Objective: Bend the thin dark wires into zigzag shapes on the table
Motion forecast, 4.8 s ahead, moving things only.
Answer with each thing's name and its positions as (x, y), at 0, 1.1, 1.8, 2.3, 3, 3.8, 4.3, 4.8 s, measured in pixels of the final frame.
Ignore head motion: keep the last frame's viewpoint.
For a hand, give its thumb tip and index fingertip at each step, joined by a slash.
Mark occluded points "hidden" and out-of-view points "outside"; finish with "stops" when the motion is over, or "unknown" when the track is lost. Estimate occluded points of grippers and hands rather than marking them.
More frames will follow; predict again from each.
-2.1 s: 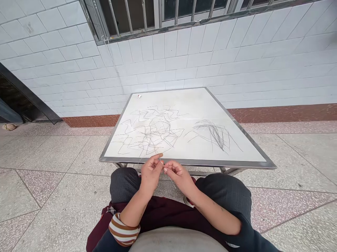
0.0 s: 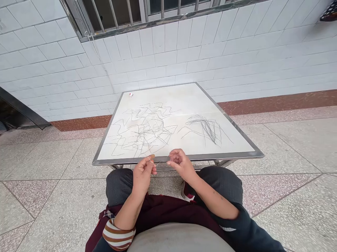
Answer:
thin dark wire: (161, 162) (162, 165) (161, 165) (169, 160) (163, 159) (165, 128) (167, 123) hidden
left hand: (154, 161)/(155, 156) (162, 167)/(157, 155) (163, 165)/(157, 153) (166, 171)/(164, 161) (148, 160)/(145, 151) (159, 176)/(161, 175) (157, 172)/(159, 172) (157, 171)/(157, 171)
right hand: (167, 162)/(170, 156) (166, 159)/(166, 163) (162, 164)/(159, 165) (170, 156)/(170, 157) (168, 159)/(167, 159) (166, 128)/(169, 128) (167, 121)/(169, 121) (172, 121)/(171, 119)

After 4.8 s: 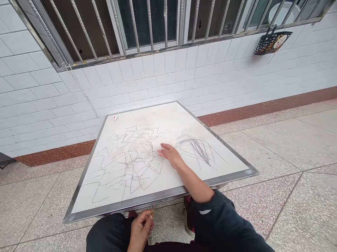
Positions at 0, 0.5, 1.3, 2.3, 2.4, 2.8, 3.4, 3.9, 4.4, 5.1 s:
thin dark wire: hidden (187, 150) (177, 157) (151, 214) (150, 214) (148, 215) (149, 214) (151, 215) (151, 213) (152, 219)
left hand: (153, 215)/(154, 213) (155, 212)/(155, 210) (166, 224)/(168, 221) (143, 203)/(144, 197) (142, 204)/(143, 199) (137, 204)/(138, 199) (144, 207)/(141, 201) (148, 212)/(137, 192) (146, 211)/(138, 195) (144, 211)/(136, 195)
right hand: (162, 148)/(161, 144) (188, 152)/(187, 153) (180, 161)/(179, 161) (155, 216)/(156, 220) (155, 218)/(155, 222) (155, 220)/(155, 222) (155, 219)/(154, 223) (156, 219)/(157, 222) (155, 214)/(152, 218) (156, 219)/(153, 217)

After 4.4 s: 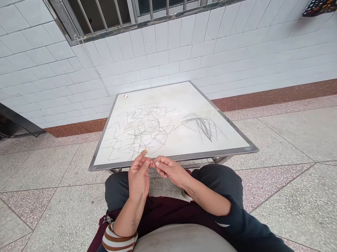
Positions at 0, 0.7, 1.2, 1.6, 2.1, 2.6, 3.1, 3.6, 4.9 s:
thin dark wire: (153, 163) (154, 167) (153, 168) (154, 168) (155, 166) (158, 166) (160, 165) (175, 148) (166, 144)
left hand: (149, 161)/(144, 152) (148, 161)/(143, 152) (149, 162)/(144, 152) (152, 163)/(149, 154) (153, 164)/(149, 153) (156, 166)/(150, 154) (157, 169)/(152, 155) (156, 168)/(150, 155) (156, 180)/(156, 174)
right hand: (156, 163)/(154, 167) (157, 168)/(155, 167) (156, 168)/(155, 170) (156, 168)/(156, 170) (157, 165)/(156, 167) (159, 165)/(160, 166) (162, 160)/(162, 163) (177, 145)/(176, 148) (170, 137)/(171, 140)

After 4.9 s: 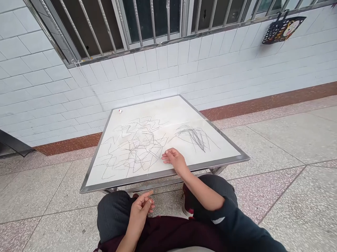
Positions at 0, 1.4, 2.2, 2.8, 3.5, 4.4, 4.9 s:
thin dark wire: (162, 158) (155, 163) (152, 167) (153, 174) (157, 175) stops
left hand: (153, 199)/(153, 192) (152, 191)/(154, 191) (150, 165)/(146, 158) (152, 176)/(149, 160) (142, 179)/(146, 162) (151, 176)/(154, 161) (152, 173)/(151, 159)
right hand: (165, 151)/(166, 154) (155, 162)/(161, 164) (154, 168)/(155, 166) (158, 174)/(152, 170) (178, 158)/(174, 162) (156, 176)/(156, 177) (157, 172)/(157, 173)

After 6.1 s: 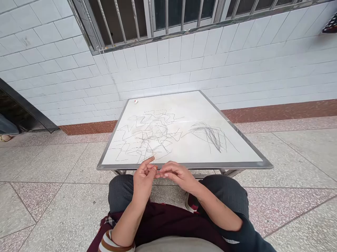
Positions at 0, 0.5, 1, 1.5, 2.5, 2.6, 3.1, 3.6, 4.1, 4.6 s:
thin dark wire: (158, 171) (163, 173) (163, 170) (162, 158) (163, 142) (163, 140) hidden hidden hidden hidden
thin dark wire: hidden hidden hidden hidden hidden hidden hidden (201, 131) (202, 128) (171, 156)
left hand: (157, 166)/(155, 158) (163, 173)/(160, 159) (163, 173)/(160, 158) (162, 160)/(159, 151) (164, 137)/(162, 138) (164, 137)/(162, 137) (180, 187)/(179, 192) (174, 184)/(173, 187) (177, 185)/(175, 187) (168, 169)/(168, 166)
right hand: (165, 175)/(160, 174) (166, 171)/(164, 168) (168, 163)/(167, 165) (183, 150)/(181, 152) (188, 147)/(186, 151) (188, 148)/(185, 151) (180, 152)/(180, 154) (201, 133)/(199, 133) (203, 130)/(200, 131) (176, 155)/(174, 155)

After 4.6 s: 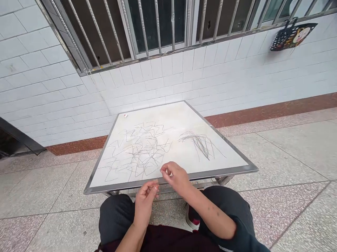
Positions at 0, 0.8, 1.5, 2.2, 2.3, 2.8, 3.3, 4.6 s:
thin dark wire: (161, 172) (147, 196) (147, 198) (149, 193) (148, 192) (145, 194) (145, 189) (151, 188)
left hand: (158, 187)/(159, 183) (144, 191)/(145, 185) (142, 189)/(143, 184) (145, 191)/(145, 182) (145, 191)/(146, 183) (142, 189)/(144, 184) (141, 190)/(144, 185) (145, 190)/(146, 185)
right hand: (165, 170)/(163, 171) (149, 197)/(149, 198) (149, 199)/(148, 198) (151, 194)/(149, 193) (151, 194)/(150, 194) (148, 199)/(148, 199) (148, 201)/(150, 193) (154, 190)/(153, 188)

